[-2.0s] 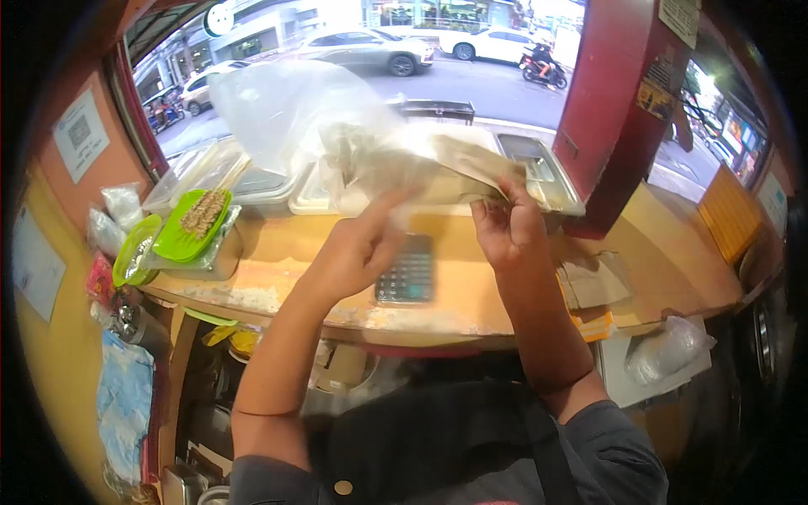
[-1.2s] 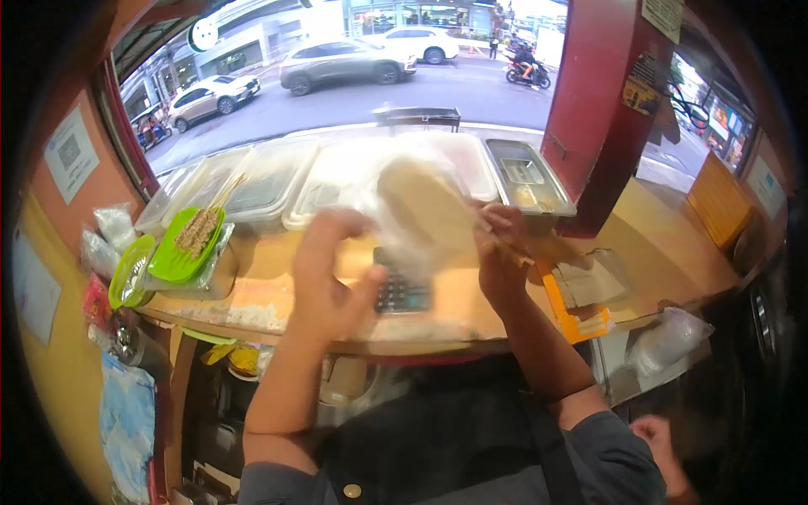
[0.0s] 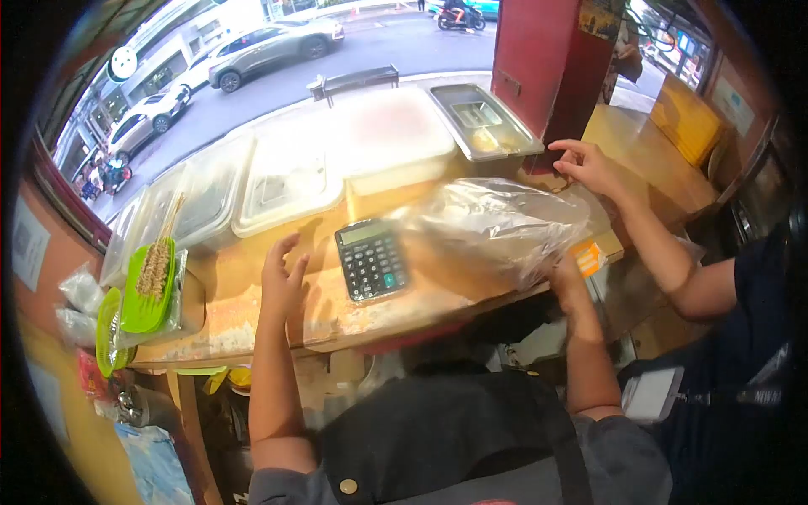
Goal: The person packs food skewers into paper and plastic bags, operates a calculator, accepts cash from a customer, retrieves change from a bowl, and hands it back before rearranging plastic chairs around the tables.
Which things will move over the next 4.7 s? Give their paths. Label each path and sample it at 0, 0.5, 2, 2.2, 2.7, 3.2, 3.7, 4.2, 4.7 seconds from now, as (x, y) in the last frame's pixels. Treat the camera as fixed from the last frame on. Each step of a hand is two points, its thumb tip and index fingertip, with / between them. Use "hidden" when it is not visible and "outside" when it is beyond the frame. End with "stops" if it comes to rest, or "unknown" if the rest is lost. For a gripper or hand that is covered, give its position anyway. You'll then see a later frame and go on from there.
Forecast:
brown paper bag of skewers: (473, 242) (448, 231) (360, 232) stops
clear plastic bag: (499, 227) (474, 222) (373, 228) stops
black calculator: (371, 260) (363, 258) (265, 277) (270, 277) (265, 281) (268, 282) (276, 279) (277, 280) (289, 280)
left hand: (307, 257)/(298, 237) (341, 229)/(344, 230) (250, 254)/(259, 246) stops
right hand: (536, 258)/(537, 249) (501, 271)/(499, 271) (282, 285)/(286, 255) (277, 305)/(284, 261) (263, 320)/(257, 298) (256, 325)/(252, 300) (267, 335)/(260, 311) (270, 317)/(261, 289) (286, 317)/(283, 284)

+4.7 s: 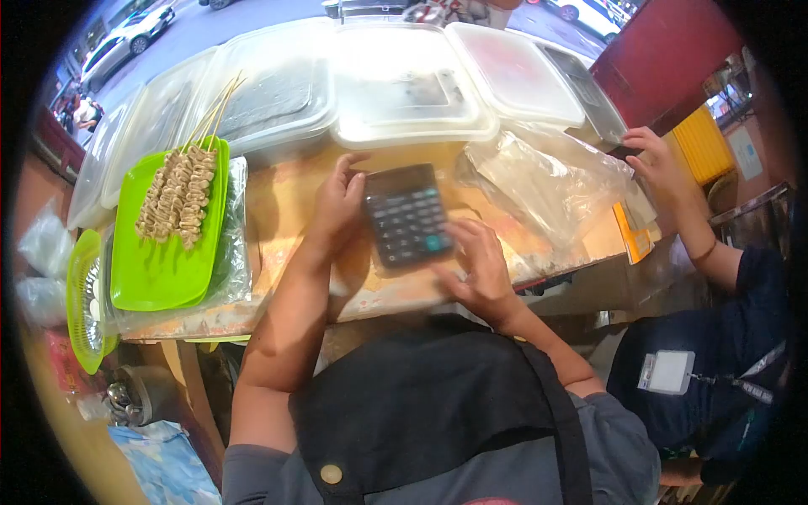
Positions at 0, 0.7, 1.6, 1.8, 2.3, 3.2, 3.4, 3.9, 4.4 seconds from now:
yellow banknote: hidden (418, 19) (418, 19) (418, 19) (418, 19) (418, 19) (418, 19) (418, 19) (407, 37)
left hand: (362, 175)/(367, 157) (360, 174)/(363, 155) (285, 348)/(287, 331) (159, 372)/(154, 349) (87, 301)/(83, 284) (199, 123)/(211, 105) (181, 126)/(196, 108) (179, 126)/(187, 110) (101, 247)/(106, 152)
right hand: (438, 269)/(452, 225) (442, 270)/(454, 234) (442, 269)/(458, 238) (442, 268)/(458, 238) (425, 270)/(439, 242) (420, 262)/(418, 244) (381, 249)/(378, 233) (333, 210)/(331, 188) (445, 272)/(468, 223)

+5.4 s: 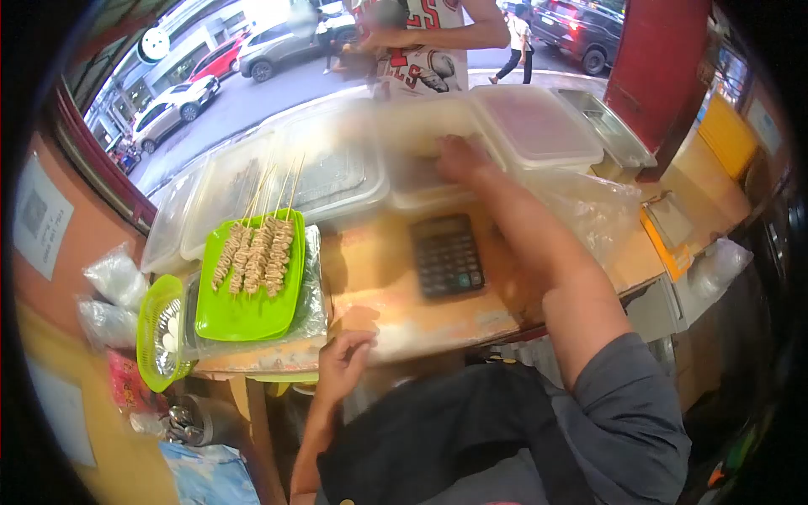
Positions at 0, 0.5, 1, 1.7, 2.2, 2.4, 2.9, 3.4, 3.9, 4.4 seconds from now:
yellow banknote: (423, 145) (463, 260) (400, 322) (401, 310) (395, 304) (393, 300) (389, 300) (470, 359) (668, 415) (721, 430)
left hand: (365, 347)/(370, 337) (388, 348)/(381, 318) (403, 324)/(412, 306) (402, 305)/(410, 284) (394, 300)/(398, 281) (393, 300)/(397, 280) (392, 300)/(400, 288) (444, 346)/(449, 343) (639, 396)/(639, 389) (716, 417)/(713, 422)
right hand: (444, 159)/(442, 152) (482, 248)/(479, 236) (519, 293)/(521, 284) (481, 273)/(487, 257) (469, 166)/(463, 159) (459, 157)/(458, 158) (454, 172)/(458, 169) (502, 380)/(503, 372) (655, 424)/(656, 422) (693, 437)/(692, 433)

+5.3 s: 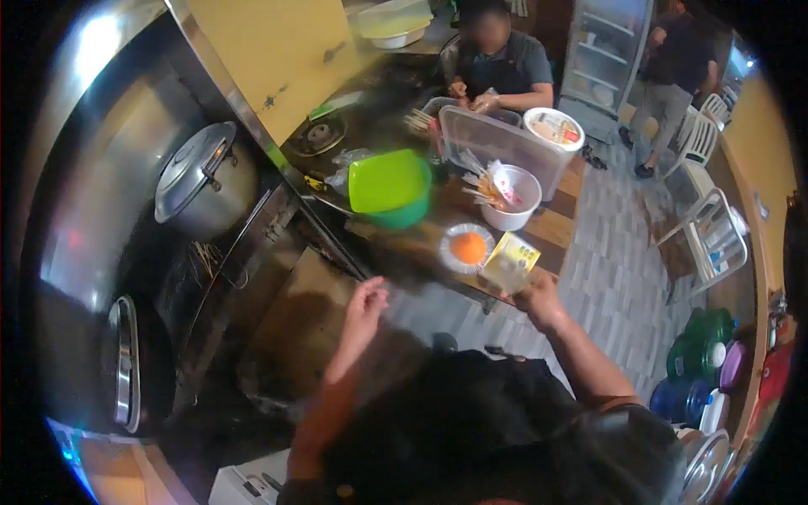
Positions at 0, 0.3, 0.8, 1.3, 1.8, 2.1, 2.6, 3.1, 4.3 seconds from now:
yellow banknote: (510, 263) (468, 188) (472, 180) (422, 149) (390, 160) (425, 153) (425, 171) (452, 169) (379, 166)
lime green square plate: (386, 181) (386, 181) (369, 173) (326, 148) (310, 156) (330, 153) (412, 177) (464, 186) (459, 201)
purple banknotes: hidden hidden hidden (381, 159) (381, 159) (381, 159) hidden hidden (352, 174)
left hand: (387, 298)/(385, 282) (351, 211)/(346, 212) (333, 185)/(334, 188) (293, 177)/(297, 177) (281, 185)/(283, 184) (295, 178)/(299, 177) (362, 183)/(363, 179) (389, 186)/(390, 176) (344, 161)/(347, 157)
right hand: (506, 281)/(500, 276) (469, 202)/(464, 198) (469, 196)/(469, 192) (416, 154)/(421, 158) (389, 158)/(390, 159) (421, 155)/(424, 151) (428, 167)/(430, 163) (461, 172)/(470, 170) (381, 167)/(392, 156)

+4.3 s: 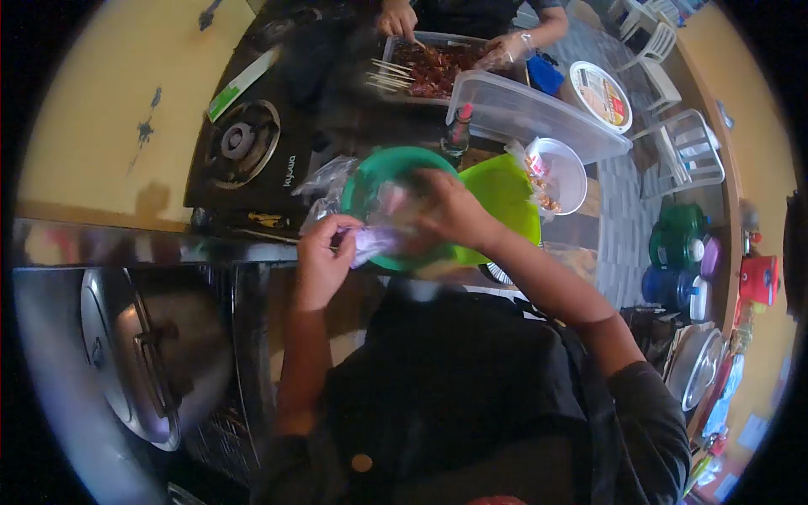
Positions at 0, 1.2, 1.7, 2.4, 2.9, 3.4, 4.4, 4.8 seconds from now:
yellow banknote: (410, 215) (386, 211) stops
purple banknotes: (371, 242) (277, 317) (293, 298) (327, 256) (273, 290) (318, 279) (403, 271) (345, 255)
left hand: (351, 231)/(354, 223) (283, 308)/(295, 300) (303, 292)/(315, 281) (313, 245)/(315, 224) (273, 283)/(281, 267) (324, 273)/(328, 256) (388, 284)/(397, 274) (345, 253)/(353, 246)
right hand: (415, 215)/(420, 184) (396, 235)/(398, 221) (410, 199)/(412, 188) (337, 239)/(338, 202) (382, 246)/(370, 233) (413, 226)/(405, 219) (422, 265)/(406, 253) (419, 227)/(412, 224)

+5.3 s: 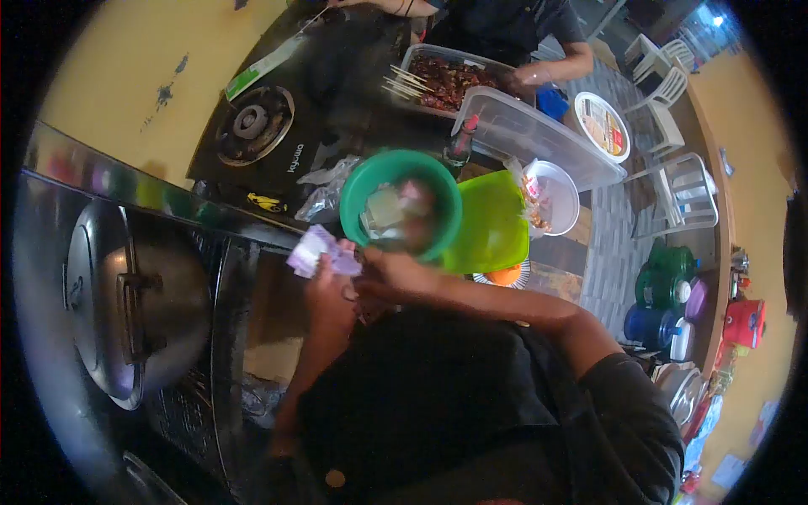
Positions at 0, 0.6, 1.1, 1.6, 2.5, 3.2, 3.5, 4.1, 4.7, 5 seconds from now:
lime green square plate: (487, 223) (487, 223) (487, 223) (487, 223) (491, 228) (523, 210) (414, 226) (411, 199) (424, 221) (424, 221)
purple banknotes: (323, 255) (295, 285) (385, 273) (379, 258) (367, 266) (336, 267) (338, 260) (362, 239) (605, 377) (644, 427)
red banknote: (414, 196) (414, 196) (453, 200) (517, 210) (342, 232) (295, 229) (309, 226) (385, 264) (612, 386) (636, 439)
left hand: (327, 259)/(341, 251) (302, 286)/(314, 281) (394, 264)/(399, 250) (387, 258)/(393, 254) (354, 235)/(359, 224) (316, 236)/(316, 223) (340, 246)/(334, 224) (391, 248)/(392, 234) (616, 368)/(616, 366) (651, 425)/(651, 423)
right hand: (364, 283)/(367, 273) (394, 232)/(382, 218) (410, 247)/(403, 236) (528, 214)/(528, 196) (527, 251)/(533, 246) (576, 243)/(580, 236) (479, 252)/(479, 255) (448, 250)/(471, 224) (617, 391)/(616, 382) (641, 443)/(643, 435)

